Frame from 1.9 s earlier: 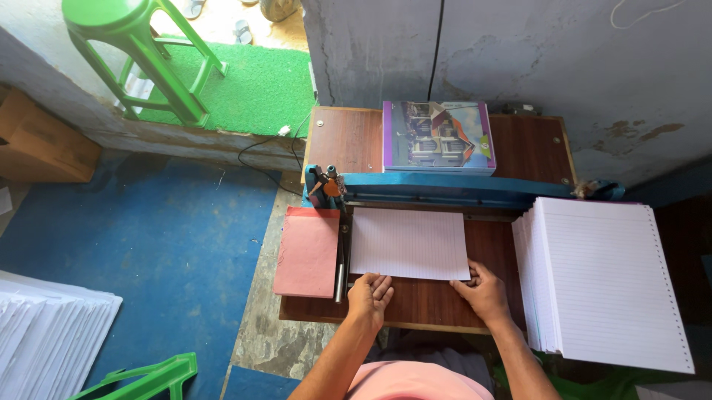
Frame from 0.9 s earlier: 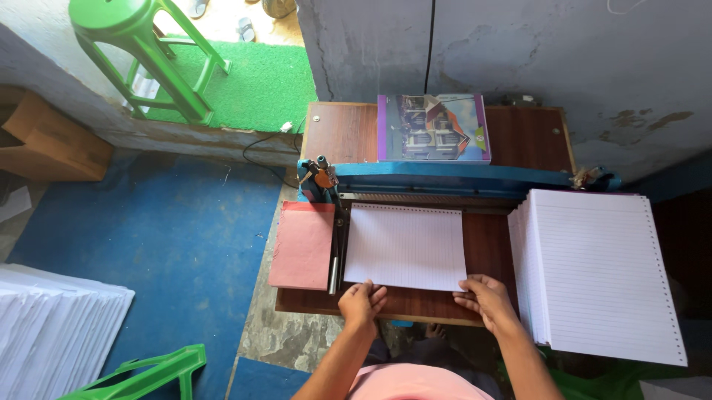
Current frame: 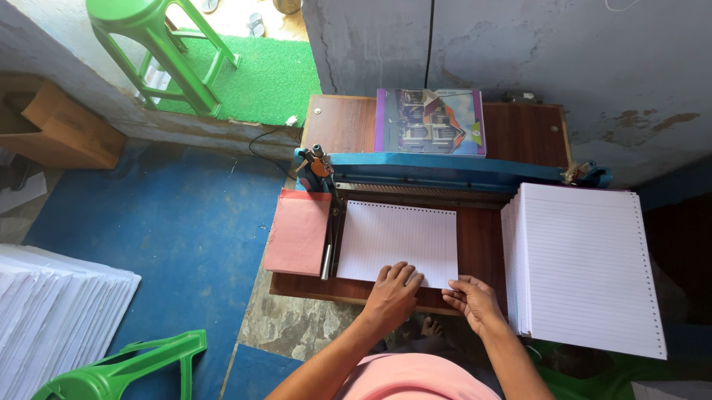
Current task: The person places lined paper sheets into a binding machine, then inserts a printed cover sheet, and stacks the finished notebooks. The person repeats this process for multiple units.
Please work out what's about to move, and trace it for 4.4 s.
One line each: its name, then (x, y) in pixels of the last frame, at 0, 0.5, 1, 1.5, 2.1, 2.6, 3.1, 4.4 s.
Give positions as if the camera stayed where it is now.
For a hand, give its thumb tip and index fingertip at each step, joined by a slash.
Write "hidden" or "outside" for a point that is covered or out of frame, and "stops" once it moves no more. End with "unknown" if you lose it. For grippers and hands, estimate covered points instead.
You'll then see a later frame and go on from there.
lined sheets with light blue printed back cover: (399, 244) (401, 243) (420, 198) (441, 191) (578, 240) (592, 255) (585, 255) (598, 238)
left hand: (413, 300)/(419, 274) (400, 277)/(410, 259) (379, 198)/(383, 192) (396, 194)/(399, 188) (524, 227)/(526, 222) (530, 232)/(520, 234) (521, 237)/(503, 208) (520, 228)/(503, 213)
right hand: (451, 278)/(452, 277) (455, 278)/(457, 278) (455, 233)/(454, 214) (499, 247)/(490, 231) (627, 309)/(623, 297) (631, 319)/(624, 310) (616, 321)/(634, 322) (651, 243)/(642, 246)

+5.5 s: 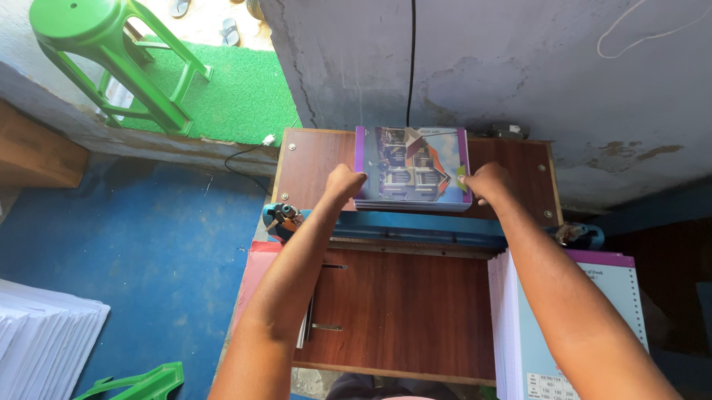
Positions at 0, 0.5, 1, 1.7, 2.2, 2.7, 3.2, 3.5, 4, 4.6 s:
lined sheets with purple house-picture front cover: (412, 164) (412, 168) (412, 166) (413, 163) (413, 159) (411, 131) (426, 155) (407, 228) (401, 263) (419, 252)
left hand: (367, 173)/(358, 183) (374, 182)/(359, 171) (410, 200)/(417, 189) (406, 190)/(410, 187) (412, 190)/(409, 190) (420, 138)/(417, 136) (375, 148)/(374, 142) (355, 218)/(357, 206) (354, 256)/(356, 252) (353, 249)/(360, 239)
right hand: (455, 178)/(466, 184) (454, 193)/(464, 192) (454, 191)/(464, 189) (455, 187)/(465, 184) (455, 176)/(472, 167) (452, 139)/(439, 140) (493, 138)/(477, 135) (483, 220)/(467, 213) (461, 259)/(460, 245) (489, 257)/(486, 246)

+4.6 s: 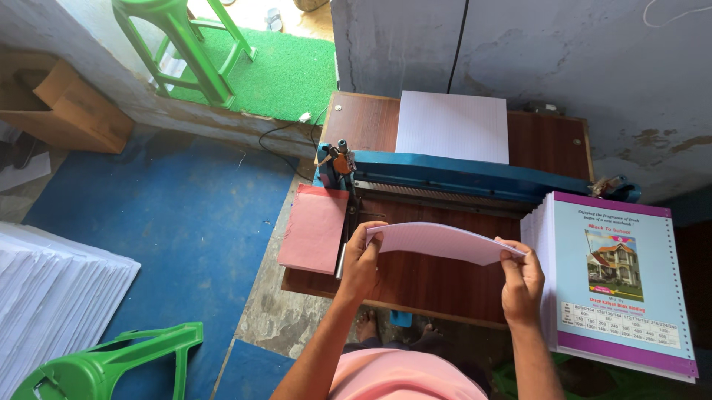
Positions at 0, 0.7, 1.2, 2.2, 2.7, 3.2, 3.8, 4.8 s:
lined sheets with purple house-picture front cover: (442, 241) (446, 239) (445, 240) (439, 234) (424, 270) (432, 246) (427, 235) (414, 230)
left hand: (379, 235)/(386, 227) (381, 229)/(388, 224) (381, 226)/(388, 223) (361, 238)/(375, 230) (365, 289)/(372, 274) (377, 259)/(382, 245) (398, 260)/(389, 243) (396, 257)/(396, 256)
right hand: (505, 255)/(503, 245) (516, 248)/(508, 235) (526, 250)/(525, 241) (519, 264)/(511, 258) (489, 315)/(489, 303) (489, 290)/(487, 280) (484, 270)/(481, 261) (472, 255)/(475, 247)

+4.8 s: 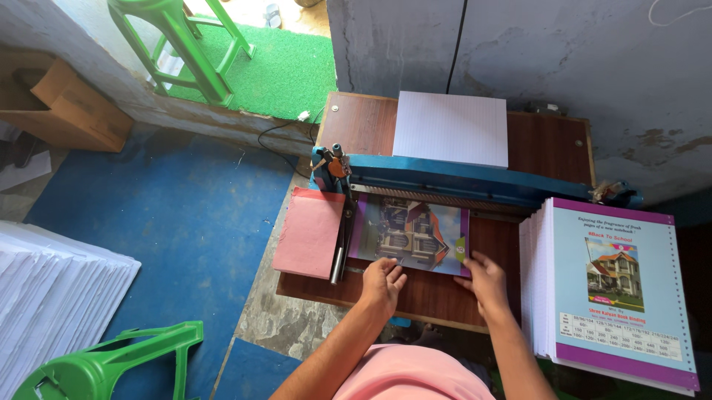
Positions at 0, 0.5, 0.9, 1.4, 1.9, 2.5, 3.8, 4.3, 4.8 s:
lined sheets with purple house-picture front cover: (409, 233) (409, 231) (405, 228) (411, 214) (427, 213) (434, 210) (433, 211) (434, 224) (437, 223)
left hand: (391, 260)/(392, 258) (386, 253)/(375, 250) (385, 243)/(376, 241) (385, 231)/(381, 230) (396, 241)/(394, 238) (405, 236)/(399, 237) (395, 234)/(400, 240) (390, 247)/(395, 254) (443, 270)/(453, 240)
right hand: (466, 258)/(470, 250) (463, 230)/(464, 225) (462, 222)/(460, 217) (467, 205)/(465, 204) (483, 203)/(484, 205) (490, 199)/(490, 201) (490, 204)/(488, 209) (485, 263)/(481, 262) (496, 262)/(489, 261)

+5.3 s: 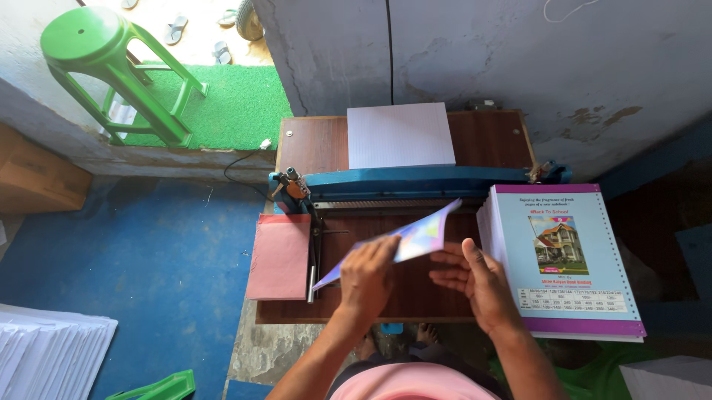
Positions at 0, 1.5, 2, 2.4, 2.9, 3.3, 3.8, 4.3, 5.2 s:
lined sheets with purple house-picture front cover: (398, 242) (557, 262) (542, 259) (538, 258) (542, 253) (555, 247) stops
left hand: (387, 257)/(396, 236) (502, 249)/(479, 224) (491, 249)/(466, 221) (512, 270)/(458, 244) (507, 272)/(454, 244) (447, 211)/(432, 196) (393, 141)/(388, 135) (383, 164)/(392, 168) (375, 168)/(392, 169)
right hand: (470, 245)/(444, 248) (598, 281)/(597, 278) (581, 279)/(595, 280) (603, 259)/(566, 253) (576, 246)/(562, 251) (556, 190)/(571, 172) (431, 150)/(434, 146) (422, 179)/(420, 173) (415, 184)/(418, 180)

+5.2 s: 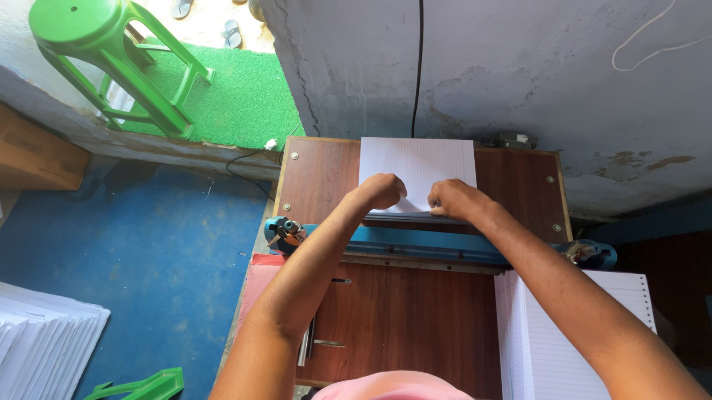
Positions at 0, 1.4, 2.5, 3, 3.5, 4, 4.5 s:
bunch of white lined sheets: (417, 174) (417, 172) (416, 171) (416, 156) (419, 146) (398, 232) (382, 284)
left hand: (390, 193)/(408, 194) (398, 184)/(409, 177) (407, 186)/(399, 186) (399, 179)/(392, 171) (387, 175)/(388, 170) (367, 259)/(372, 252) (357, 305)/(363, 301)
right hand: (432, 214)/(435, 209) (433, 214)/(437, 210) (435, 210)/(437, 201) (462, 163)/(473, 165) (482, 180)/(474, 176) (458, 265)/(451, 258) (435, 310)/(429, 305)

